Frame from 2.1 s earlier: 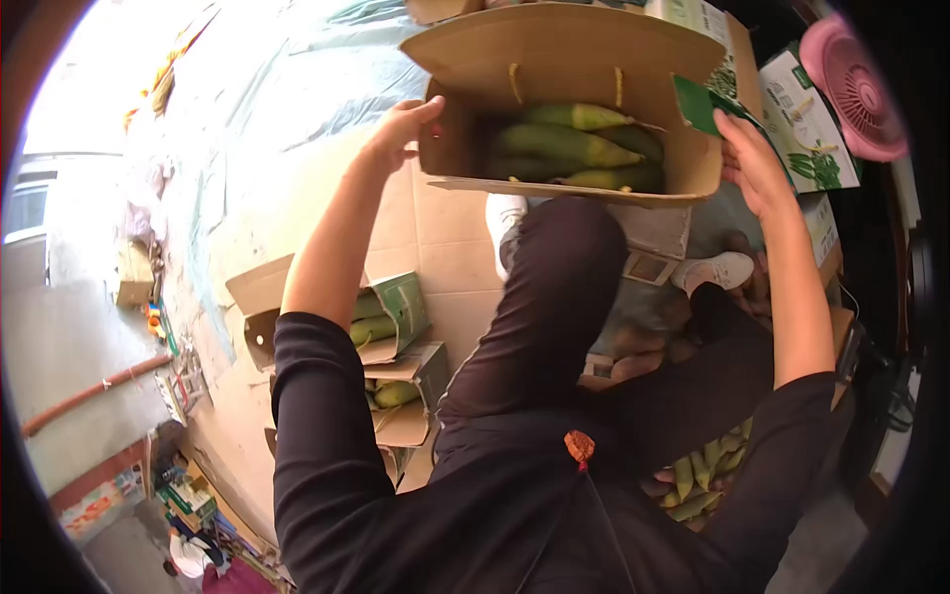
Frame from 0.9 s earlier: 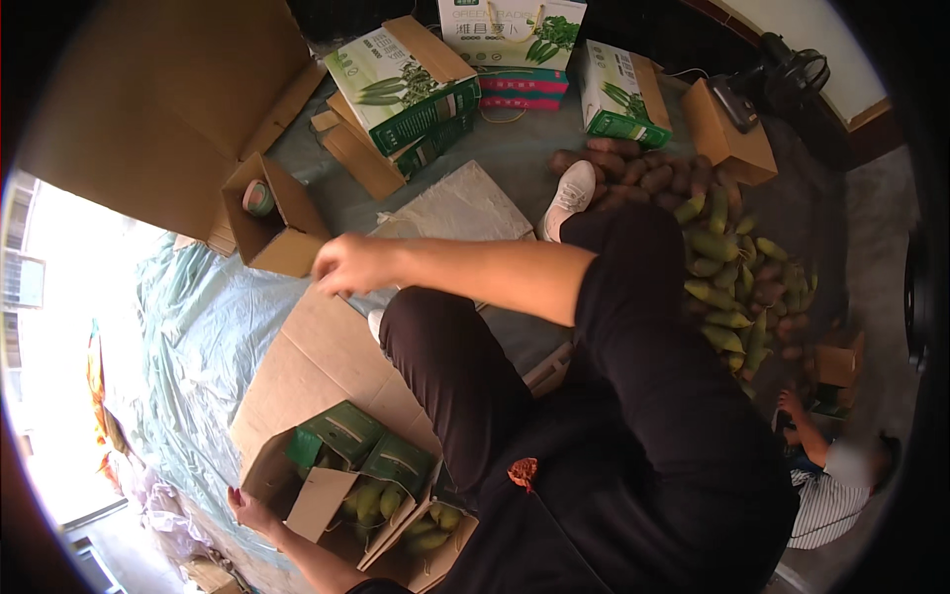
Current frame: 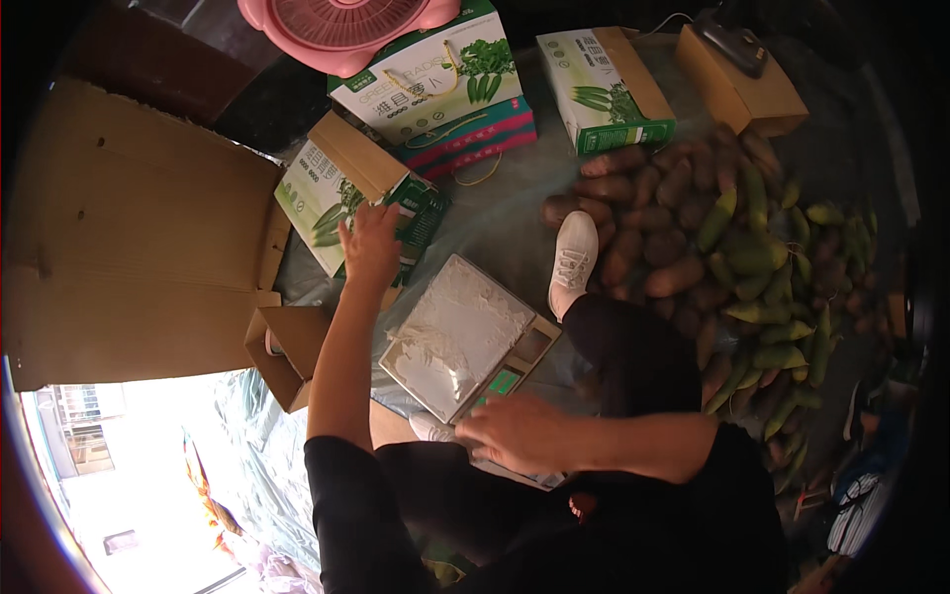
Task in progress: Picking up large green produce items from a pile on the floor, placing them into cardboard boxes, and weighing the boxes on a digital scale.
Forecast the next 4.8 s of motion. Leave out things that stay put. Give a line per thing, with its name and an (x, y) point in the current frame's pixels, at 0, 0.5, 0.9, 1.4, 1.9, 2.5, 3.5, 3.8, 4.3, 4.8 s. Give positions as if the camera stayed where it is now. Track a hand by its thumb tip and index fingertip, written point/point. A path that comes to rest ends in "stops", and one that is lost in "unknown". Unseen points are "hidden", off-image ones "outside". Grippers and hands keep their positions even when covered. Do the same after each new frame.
green and white cardboard box with yellow cord handle: (353, 193) (355, 198) (331, 209) (370, 311) (401, 365) (399, 343) (428, 332) (399, 336) (418, 341) (427, 344)
green radish: hidden hidden hidden hidden hidden hidden (715, 464) (699, 442) (683, 456) (716, 431)
left hand: (393, 245)/(392, 206) (399, 202)/(400, 193) (325, 265)/(327, 269) (422, 410)/(421, 412) (461, 467)/(465, 461) (395, 432)/(374, 400) (431, 407)/(424, 388) (409, 418)/(400, 397) (416, 420)/(411, 405) (417, 422)/(414, 404)
right hand: (478, 452)/(468, 428) (496, 450)/(491, 427) (488, 440)/(475, 416) (484, 421)/(479, 404) (478, 425)/(470, 407) (477, 462)/(454, 439) (735, 421)/(736, 420) (706, 443)/(711, 427) (692, 461)/(693, 447) (724, 424)/(740, 407)

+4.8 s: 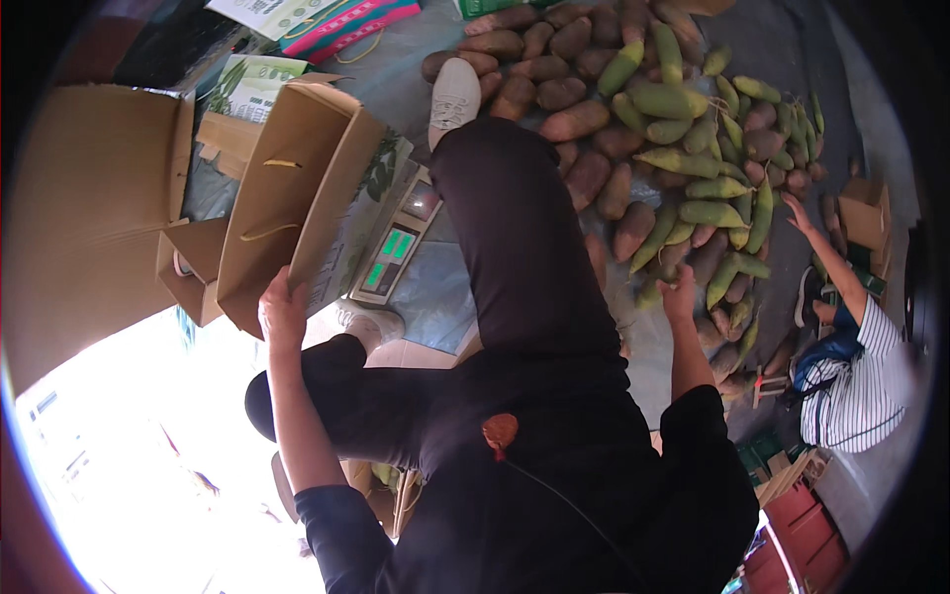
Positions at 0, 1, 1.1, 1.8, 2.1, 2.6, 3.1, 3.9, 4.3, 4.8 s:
green and white cardboard box with yellow cord handle: (309, 208) (308, 207) (314, 203) (327, 191) (316, 199) (315, 200) (303, 197) (300, 208) (310, 203) (307, 197)
green radish: (650, 293) (294, 218) (311, 210) hidden hidden hidden hidden hidden hidden hidden
green radish: (655, 235) (655, 235) (655, 235) (655, 235) (655, 235) (673, 227) (662, 154) hidden hidden hidden
right hand: (658, 286)/(675, 269) (262, 176)/(278, 140) (266, 173)/(279, 140) (655, 243)/(659, 244) (626, 280)/(624, 282) (657, 258)/(667, 256) (708, 131)/(715, 122) (246, 186)/(247, 167) (591, 137)/(592, 134) (660, 226)/(669, 216)

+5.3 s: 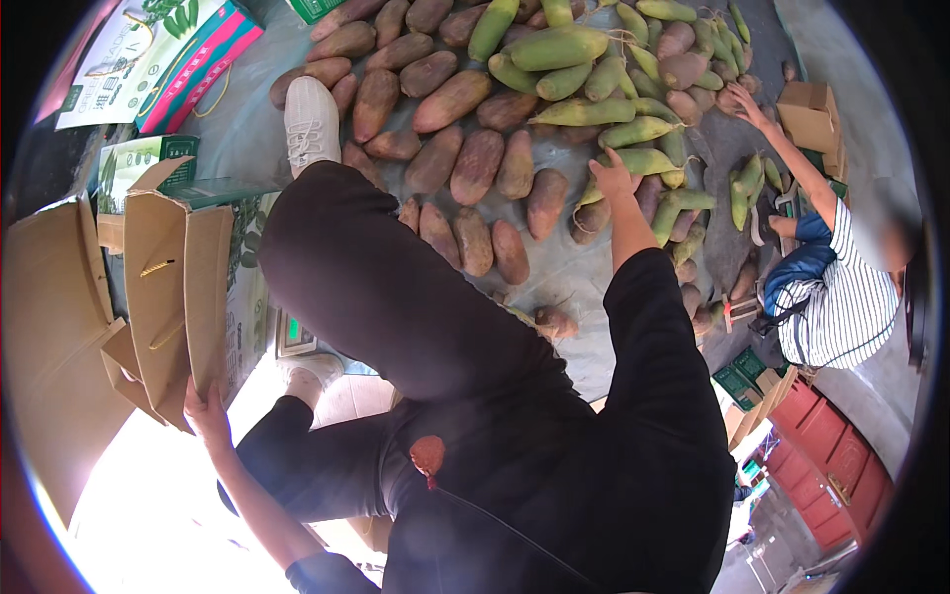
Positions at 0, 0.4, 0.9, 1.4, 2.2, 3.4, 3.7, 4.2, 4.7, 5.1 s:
green and white cardboard box with yellow cord handle: (193, 300) (201, 298) (192, 291) (188, 299) (201, 296) (200, 293) (201, 299) (187, 297) (186, 296) (198, 321)
green radish: (638, 160) (615, 183) (568, 145) (105, 333) hidden hidden hidden hidden hidden hidden
green radish: (592, 190) (592, 190) (592, 190) (592, 190) (592, 190) (600, 178) (576, 200) (542, 151) (64, 392) (101, 485)
right hand: (587, 164)/(607, 147) (598, 178)/(604, 174) (585, 173)/(587, 155) (228, 200)/(201, 202) (536, 166)/(532, 160) (576, 222)/(579, 223) (575, 214)/(577, 215) (590, 141)/(589, 145) unknown

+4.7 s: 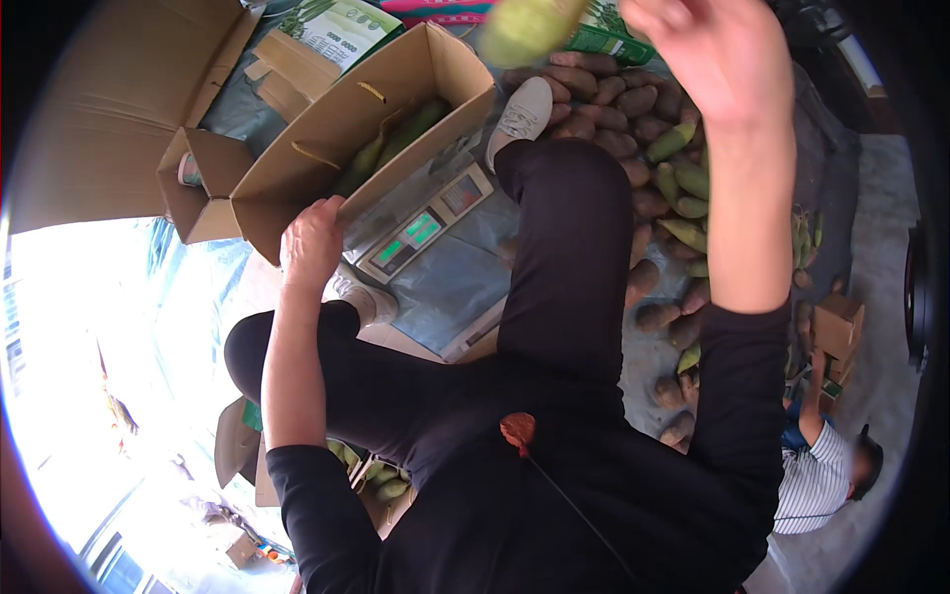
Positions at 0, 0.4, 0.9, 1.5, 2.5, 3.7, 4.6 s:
green and white cardboard box with yellow cord handle: (368, 141) (348, 171) (369, 152) (350, 148) (352, 160) (381, 105) (355, 147)
green radish: (531, 27) (433, 80) hidden hidden hidden hidden hidden
green radish: (721, 260) (721, 260) (721, 260) (721, 260) (682, 262) hidden hidden
left hand: (334, 227)/(339, 206) (324, 229)/(321, 203) (321, 228)/(322, 212) (300, 232)/(301, 213) (303, 237)/(303, 215) (334, 233)/(325, 202) (314, 221)/(307, 194)
right hand: outside (321, 20)/(327, 31) (653, 158)/(647, 156) (678, 269)/(677, 279) (655, 285)/(653, 284) (326, 138)/(321, 128) (668, 250)/(668, 243)

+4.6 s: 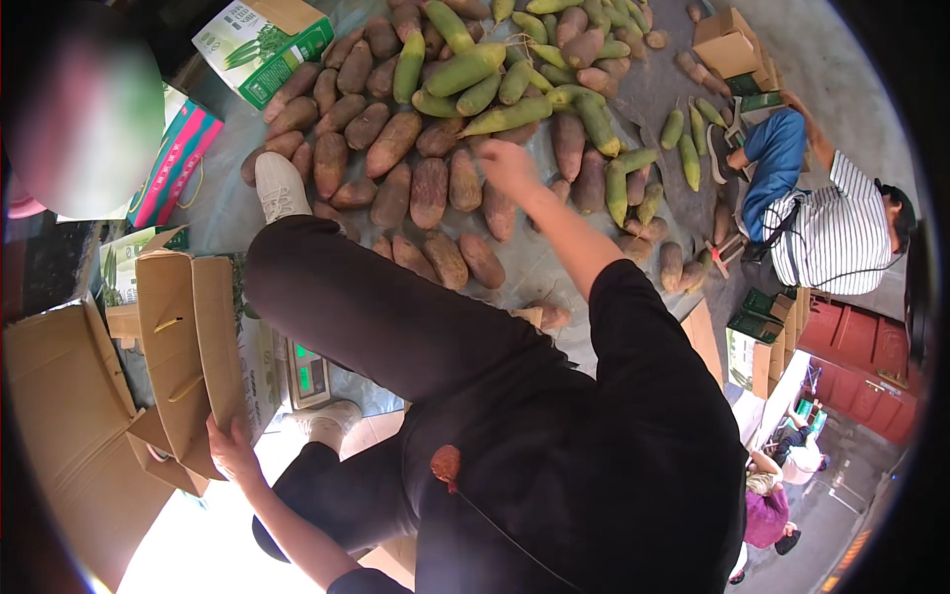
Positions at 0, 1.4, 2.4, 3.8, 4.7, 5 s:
green radish: (616, 193) (605, 205) (174, 148) hidden hidden hidden
left hand: (232, 423)/(212, 412) (234, 434)/(215, 420) (219, 457)/(190, 456) (220, 453)/(188, 450) (214, 454)/(190, 446) (210, 456)/(189, 449)
right hand: (483, 162)/(480, 154) (606, 196)/(609, 173) (236, 61)/(224, 12) (234, 142)/(231, 130) (466, 200)/(464, 196) (474, 166)/(473, 162)

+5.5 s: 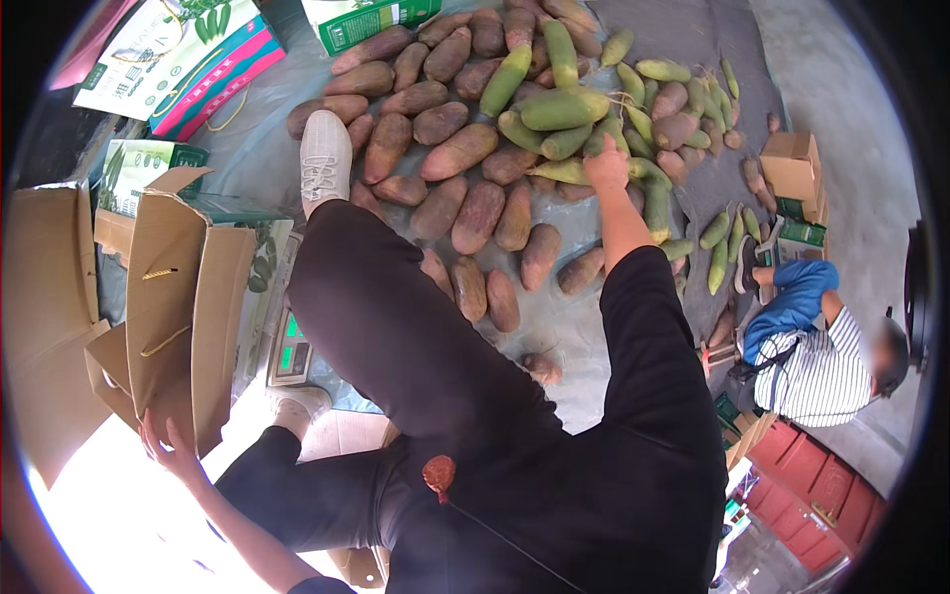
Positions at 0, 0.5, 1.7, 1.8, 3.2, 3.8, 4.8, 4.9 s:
green radish: (603, 138) (610, 130) (192, 216) (169, 240) (182, 334) stops
left hand: (165, 422)/(146, 411) (163, 421)/(146, 411) (179, 421)/(172, 413) (178, 421)/(172, 413) (164, 414)/(157, 404) (157, 421)/(145, 411) (173, 415)/(155, 416) (176, 419)/(159, 417)
right hand: (587, 157)/(606, 135) (589, 158)/(606, 137) (307, 101)/(273, 87) (230, 134)/(209, 127) (511, 295)/(506, 294) (498, 293)/(496, 288) (497, 199)/(493, 188) (488, 197)/(483, 187)

